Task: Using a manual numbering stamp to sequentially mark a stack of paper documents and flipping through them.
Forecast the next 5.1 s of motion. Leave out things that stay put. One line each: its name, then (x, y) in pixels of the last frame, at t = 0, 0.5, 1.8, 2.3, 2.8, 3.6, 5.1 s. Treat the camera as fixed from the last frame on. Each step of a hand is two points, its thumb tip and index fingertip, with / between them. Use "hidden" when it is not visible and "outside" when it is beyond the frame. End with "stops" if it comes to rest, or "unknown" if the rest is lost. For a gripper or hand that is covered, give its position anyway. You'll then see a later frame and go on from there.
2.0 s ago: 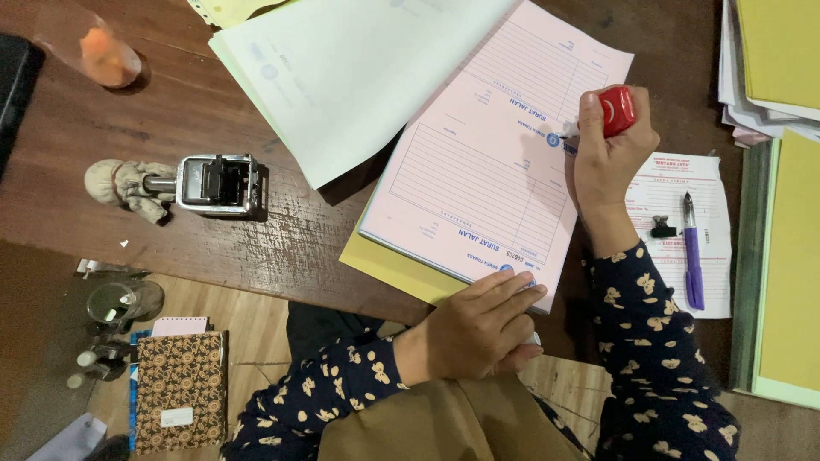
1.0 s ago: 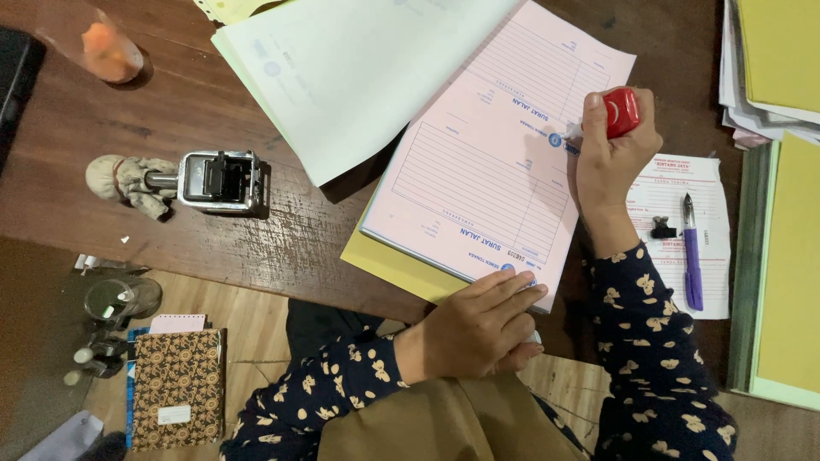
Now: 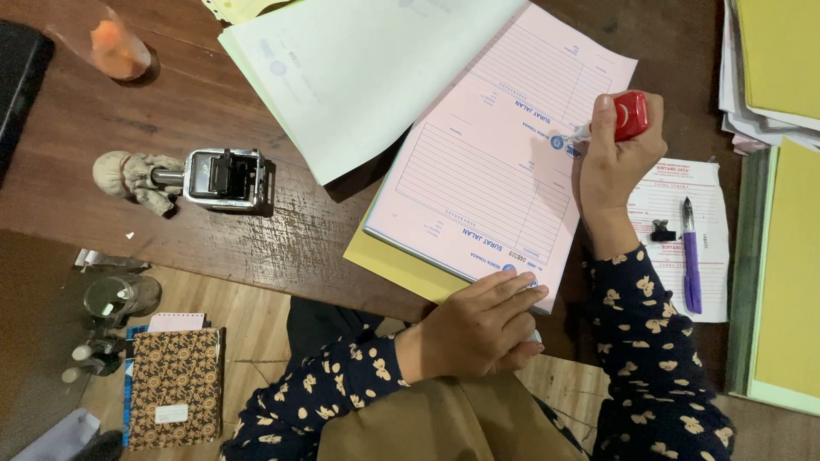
red correction fluid bottle: (623, 117) (618, 113) (626, 117) (621, 115) (621, 117) (621, 115) (544, 398)
small white bottle cap: (536, 337) (536, 335) (534, 337) (533, 335) (534, 335) (534, 335) (521, 348)
left hand: (543, 343)/(525, 326) (544, 341)/(527, 324) (543, 343)/(523, 327) (541, 343)/(523, 327) (541, 343)/(524, 327) (539, 341)/(523, 327) (519, 411)/(541, 322)
right hand: (605, 96)/(609, 108) (599, 94)/(603, 104) (609, 97)/(613, 111) (600, 96)/(605, 110) (600, 97)/(603, 112) (601, 94)/(604, 109) (508, 385)/(531, 357)

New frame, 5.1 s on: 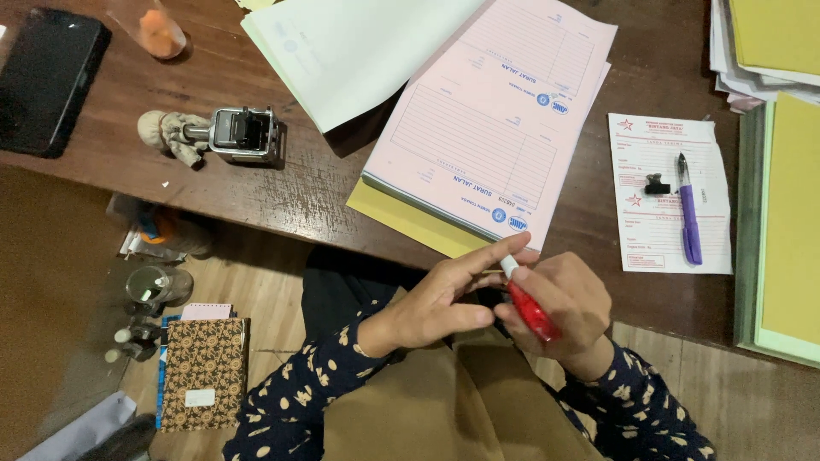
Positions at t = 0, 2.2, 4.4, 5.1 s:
left hand: (503, 310)/(526, 238) (301, 93)/(298, 51) outside outside
right hand: (498, 303)/(517, 271) (725, 190)/(717, 179) unknown

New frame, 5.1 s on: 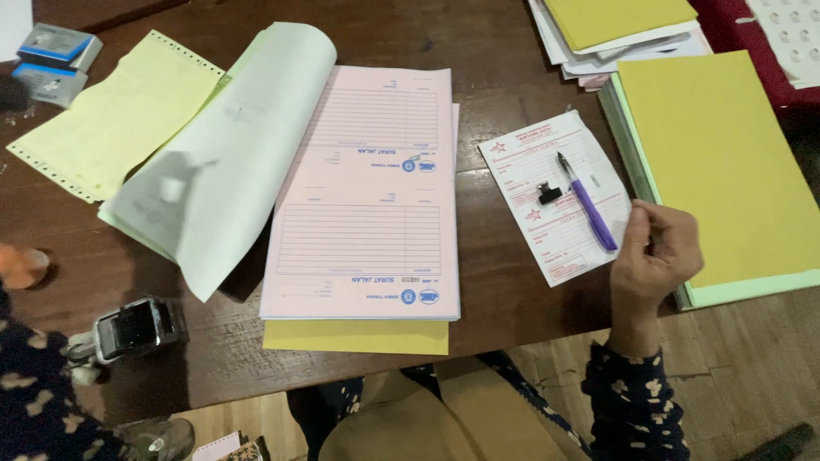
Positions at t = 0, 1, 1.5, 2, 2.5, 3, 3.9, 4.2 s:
small black ink pad insert: (550, 195) (550, 195) (554, 207) (557, 209) (608, 242) (603, 245) (608, 243) (608, 240)
black ink bottle with nozzle: hidden (710, 205) (690, 203) (693, 210) (709, 232) (703, 239) stops
left hand: (139, 148)/(118, 122) (540, 182)/(527, 172) (546, 195)/(535, 192) (551, 204)/(540, 200) (602, 231)/(586, 239) stops
right hand: (640, 210)/(637, 203) (718, 211)/(724, 190) (725, 208)/(705, 188) (687, 210)/(709, 191) (757, 243)/(717, 213) (751, 253)/(711, 221) stops

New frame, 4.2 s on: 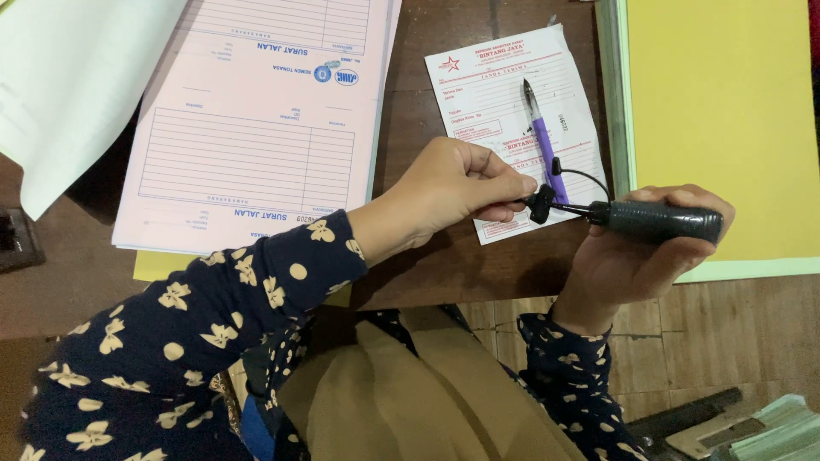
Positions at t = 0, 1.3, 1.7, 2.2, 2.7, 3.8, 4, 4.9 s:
small black ink pad insert: (542, 204) (547, 197) (547, 198) (540, 202) (326, 240) outside outside (75, 111)
black ink bottle with nozzle: (657, 220) (656, 208) (652, 202) (646, 204) (609, 158) outside outside outside
left hand: (535, 186)/(521, 195) (535, 183)/(522, 190) (533, 184)/(522, 192) (526, 186)/(515, 194) (291, 241)/(292, 248) outside outside outside
right hand: (707, 246)/(676, 199) (710, 235)/(673, 189) (705, 229)/(667, 184) (704, 226)/(665, 182) (668, 160)/(620, 147) outside outside (643, 31)/outside

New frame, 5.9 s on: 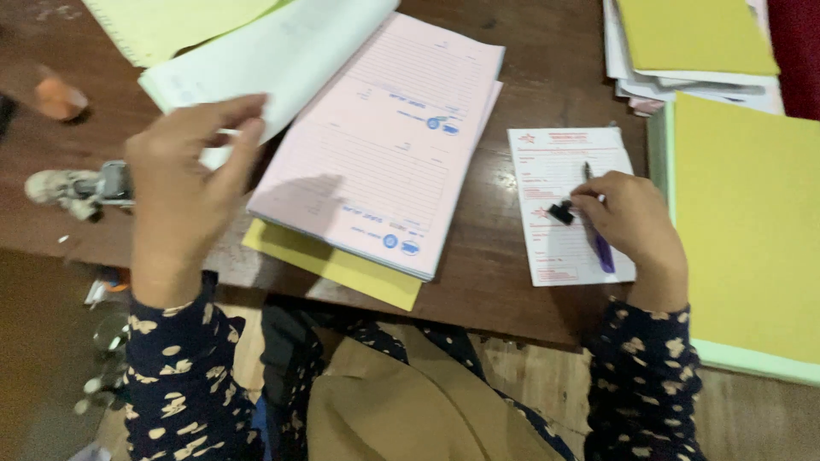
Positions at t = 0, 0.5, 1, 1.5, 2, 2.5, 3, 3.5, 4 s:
metal numbering stamp: (105, 184) (105, 184) (120, 191) (416, 267) (479, 292) (482, 298) (472, 307) (464, 312) (455, 272)
small black ink pad insert: (561, 213) (575, 208) (577, 198) (581, 208) (489, 279) (493, 295) (483, 307) (473, 312) hidden
left hand: (275, 136)/(280, 121) (127, 192)/(7, 156) (169, 207)/(107, 179) (381, 248)/(431, 250) (456, 248)/(513, 282) (465, 267)/(509, 284) (462, 283)/(497, 292) (449, 285)/(484, 297) (396, 267)/(476, 273)
right hand: (580, 199)/(578, 199) (585, 187)/(587, 187) (588, 186)/(592, 189) (605, 198)/(642, 188) (499, 297)/(530, 298) (505, 328)/(520, 337) (495, 333)/(517, 351) (482, 337)/(506, 361) (514, 314)/(529, 264)

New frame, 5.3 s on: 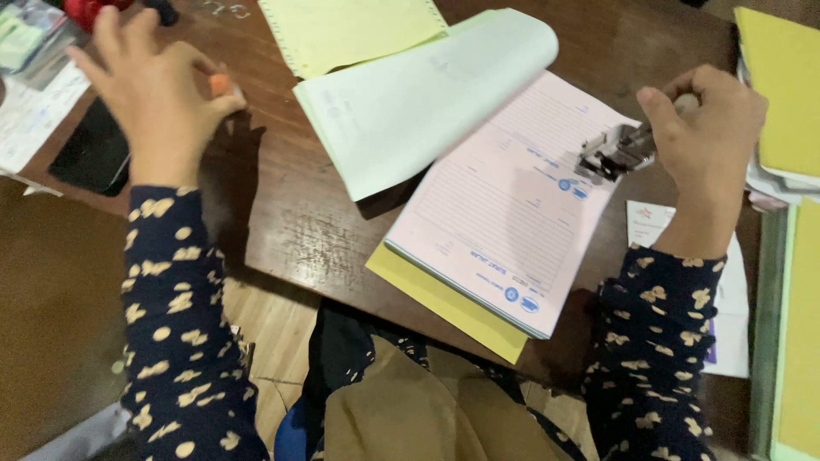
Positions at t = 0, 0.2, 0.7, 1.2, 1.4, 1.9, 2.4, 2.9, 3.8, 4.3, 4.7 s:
metal numbering stamp: (624, 149) (636, 149) (643, 170) (592, 167) (586, 165) (588, 164) (586, 166) (659, 157) (580, 169) (584, 164) (577, 172)
left hand: (239, 89)/(212, 80) (290, 86)/(278, 85) (570, 338)/(556, 285) (546, 306)/(547, 279) (542, 301)/(543, 284) (542, 302)/(542, 281) (541, 302)/(539, 284) (542, 302)/(535, 284) (543, 301)/(533, 284) (548, 303)/(509, 278) (542, 300)/(541, 265)
right hand: (649, 92)/(667, 104) (663, 91)/(679, 105) (687, 76)/(701, 123) (619, 81)/(637, 120) (615, 81)/(631, 120) (614, 84)/(633, 125) (619, 84)/(631, 122) (761, 75)/(749, 129) (613, 93)/(617, 129) (644, 80)/(639, 119) (623, 89)/(626, 124)

